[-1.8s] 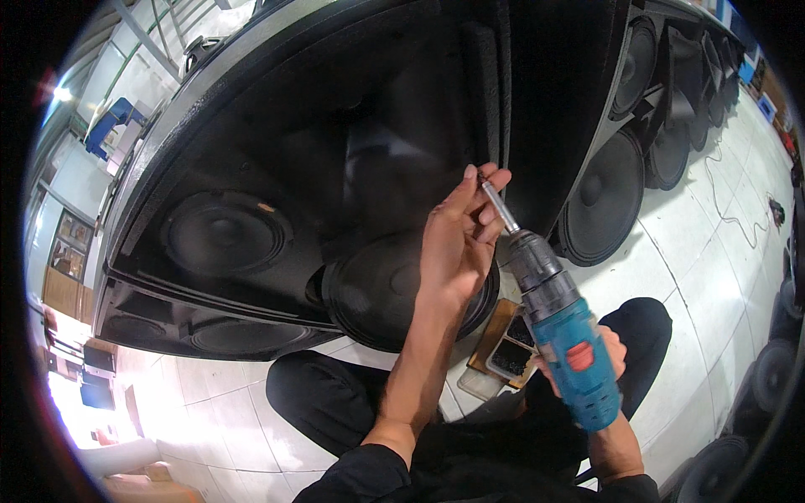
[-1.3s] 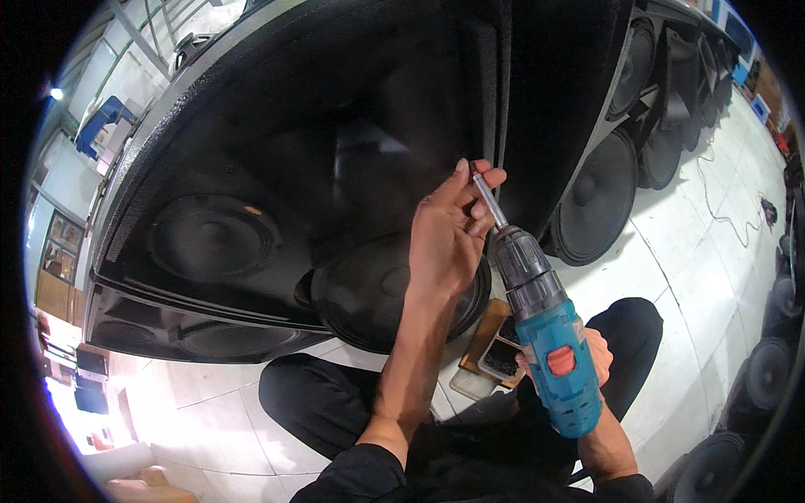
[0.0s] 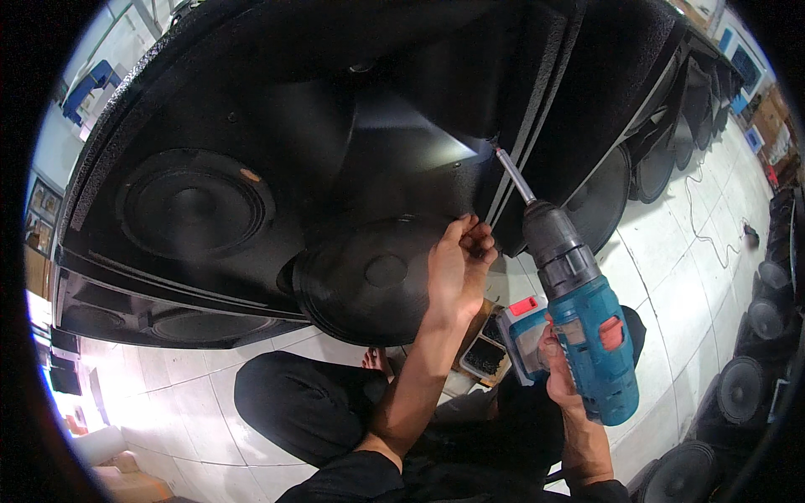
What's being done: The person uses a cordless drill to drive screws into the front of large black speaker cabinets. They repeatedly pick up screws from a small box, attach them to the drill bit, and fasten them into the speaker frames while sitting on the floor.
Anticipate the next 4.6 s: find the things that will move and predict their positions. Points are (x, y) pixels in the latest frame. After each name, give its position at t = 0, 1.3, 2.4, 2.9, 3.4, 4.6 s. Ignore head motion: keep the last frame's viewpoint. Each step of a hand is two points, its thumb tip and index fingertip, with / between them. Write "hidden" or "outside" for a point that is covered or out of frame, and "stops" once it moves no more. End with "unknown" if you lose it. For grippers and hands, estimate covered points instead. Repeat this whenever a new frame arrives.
teal cordless drill with grey handle: (582, 314) (589, 296) (580, 356) (602, 350) (628, 324) (649, 266)
small screwdriver bit with red band: (497, 148) (499, 137) (466, 213) (478, 213) (533, 112) (518, 55)
left hand: (465, 219)/(473, 223) (468, 223)/(476, 221) (452, 210)/(471, 202) (456, 218)/(476, 200) (529, 106)/(560, 106) (502, 49)/(493, 71)
right hand: (524, 349)/(562, 317) (541, 324)/(572, 302) (539, 394)/(582, 351) (570, 383)/(574, 353) (569, 364)/(614, 318) (586, 314)/(638, 247)

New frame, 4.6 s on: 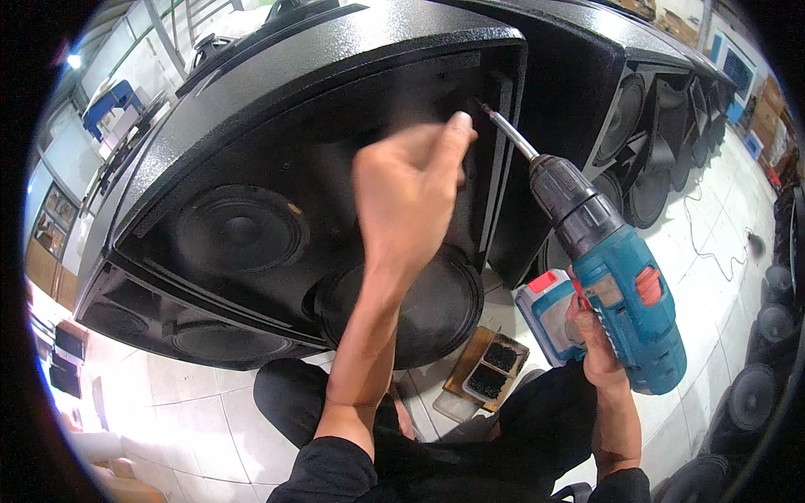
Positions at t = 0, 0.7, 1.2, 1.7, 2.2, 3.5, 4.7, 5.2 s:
teal cordless drill with grey handle: (614, 277) (639, 274) (647, 275) (636, 272) (618, 350) (585, 347) (589, 353) (590, 361)
small screwdriver bit with red band: (488, 111) (510, 108) (510, 104) (503, 100) (505, 203) (466, 257) (465, 267) (481, 284)
left hand: (459, 118)/(459, 132) (378, 82)/(332, 77) (382, 90)/(334, 92) (365, 89)/(320, 106) (436, 240)/(437, 228) (448, 266)/(470, 258) (451, 275)/(455, 266) (464, 286)/(471, 275)
right hand: (557, 322)/(604, 261) (604, 303)/(686, 253) (619, 299)/(690, 252) (583, 301)/(616, 257) (625, 381)/(598, 335) (618, 340)/(567, 326) (623, 362)/(569, 341) (629, 369)/(570, 351)

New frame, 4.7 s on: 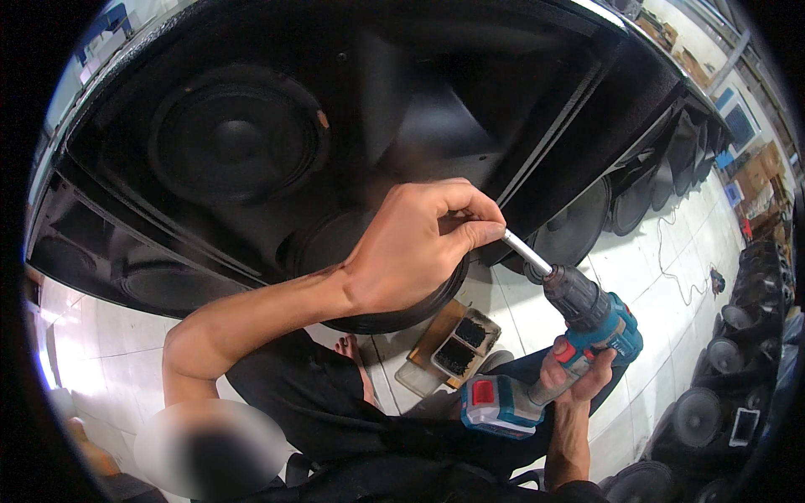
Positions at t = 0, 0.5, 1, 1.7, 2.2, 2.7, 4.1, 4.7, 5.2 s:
teal cordless drill with grey handle: (586, 340) (587, 347) (592, 381) (585, 480) outside outside outside outside outside
small screwdriver bit with red band: (503, 231) (527, 252) (556, 277) hidden hidden hidden hidden hidden hidden
left hand: (488, 237)/(490, 229) (510, 251)/(513, 241) (539, 285)/(551, 274) (601, 423)/(600, 410) (586, 368)/(576, 365) (614, 373)/(605, 367) (611, 388)/(606, 374) (602, 469)/(589, 458) outside
right hand: (619, 353)/(567, 325) (622, 360)/(568, 336) (630, 389)/(580, 360) (601, 496)/(580, 461) outside/(580, 488) outside outside outside outside

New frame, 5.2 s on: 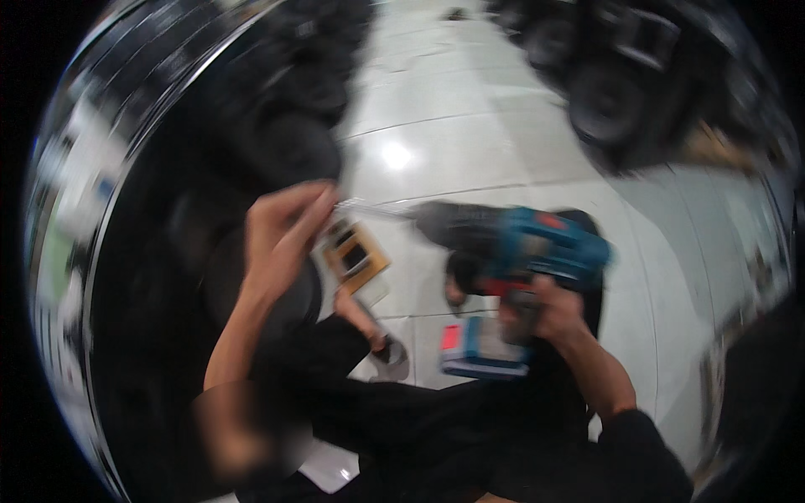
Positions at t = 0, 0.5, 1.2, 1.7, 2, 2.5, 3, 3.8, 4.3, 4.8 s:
teal cordless drill with grey handle: (518, 258) (583, 272) (573, 275) (559, 282) (557, 283) (555, 284) (554, 283) (559, 280) (562, 285) (588, 281)
small screwdriver bit with red band: hidden (338, 222) (357, 226) (378, 237) (378, 239) (378, 246) (379, 246) (382, 241) (383, 249) (446, 185)
left hand: (305, 187)/(315, 198) (329, 226)/(345, 216) (347, 241)/(356, 219) (367, 251)/(378, 231) (370, 253)/(381, 233) (370, 256)/(381, 236) (370, 256)/(378, 236) (366, 261)/(375, 234) (369, 254)/(380, 243) (416, 149)/(432, 168)
right hand: (526, 279)/(495, 262) (625, 277)/(557, 250) (614, 281)/(547, 265) (596, 288)/(534, 272) (593, 290)/(532, 272) (592, 286)/(530, 271) (593, 281)/(529, 273) (598, 275)/(535, 268) (598, 287)/(533, 277) (633, 282)/(565, 263)

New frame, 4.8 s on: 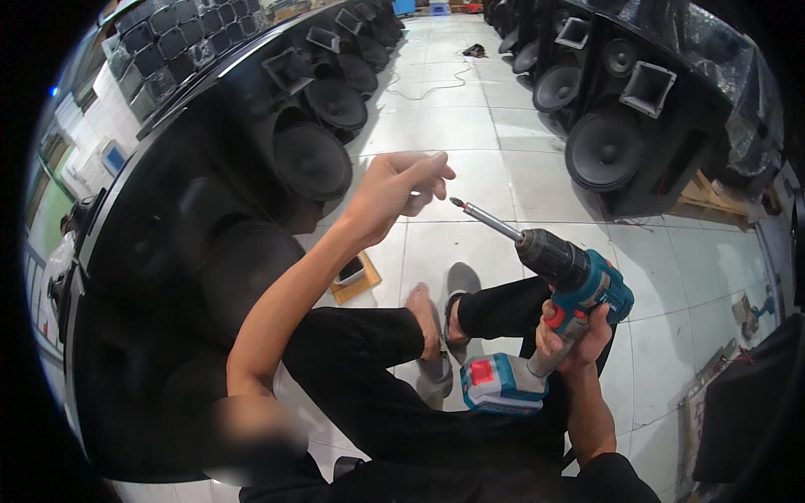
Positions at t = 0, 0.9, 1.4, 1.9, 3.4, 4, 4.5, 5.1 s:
teal cordless drill with grey handle: (572, 302) (641, 333) (658, 335) (661, 337) (691, 339) (708, 341) (767, 364) (769, 331)
small screwdriver bit with red band: (458, 202) (579, 180) (611, 187) (631, 207) (705, 242) (727, 253) hidden (782, 281)
left hand: (441, 164)/(450, 183) (564, 165)/(562, 168) (607, 177)/(597, 180) (630, 201)/(620, 200) (682, 206)/(674, 209) (721, 218)/(715, 221) (730, 222)/(724, 222) (740, 215)/(734, 214)
right hand: (613, 304)/(553, 285) (669, 351)/(631, 312) (678, 356)/(647, 316) (678, 358)/(647, 319) (704, 364)/(693, 319) (720, 365)/(711, 322) unknown

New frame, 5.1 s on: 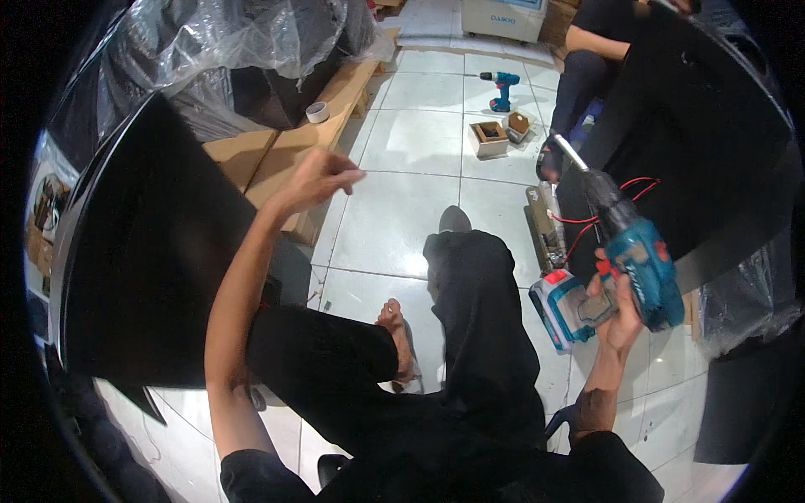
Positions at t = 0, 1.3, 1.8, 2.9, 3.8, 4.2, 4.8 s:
teal cordless drill with grey handle: (626, 262) (513, 173) (519, 170) (435, 106) (436, 108) (436, 109) (436, 89)
small screwdriver bit with red band: (553, 133) (491, 132) (501, 122) (422, 75) (420, 78) (420, 78) (422, 70)
left hand: (356, 173)/(349, 180) (394, 136)/(391, 146) (407, 105)/(403, 115) (433, 94)/(432, 108) (439, 103)/(433, 111) (438, 103)/(430, 111) (434, 90)/(432, 86)
right hand: (619, 273)/(614, 250) (505, 176)/(507, 184) (502, 173)/(504, 177) (440, 105)/(434, 110) (475, 83)/(475, 79) (477, 83)/(476, 83) (470, 83)/(470, 81)

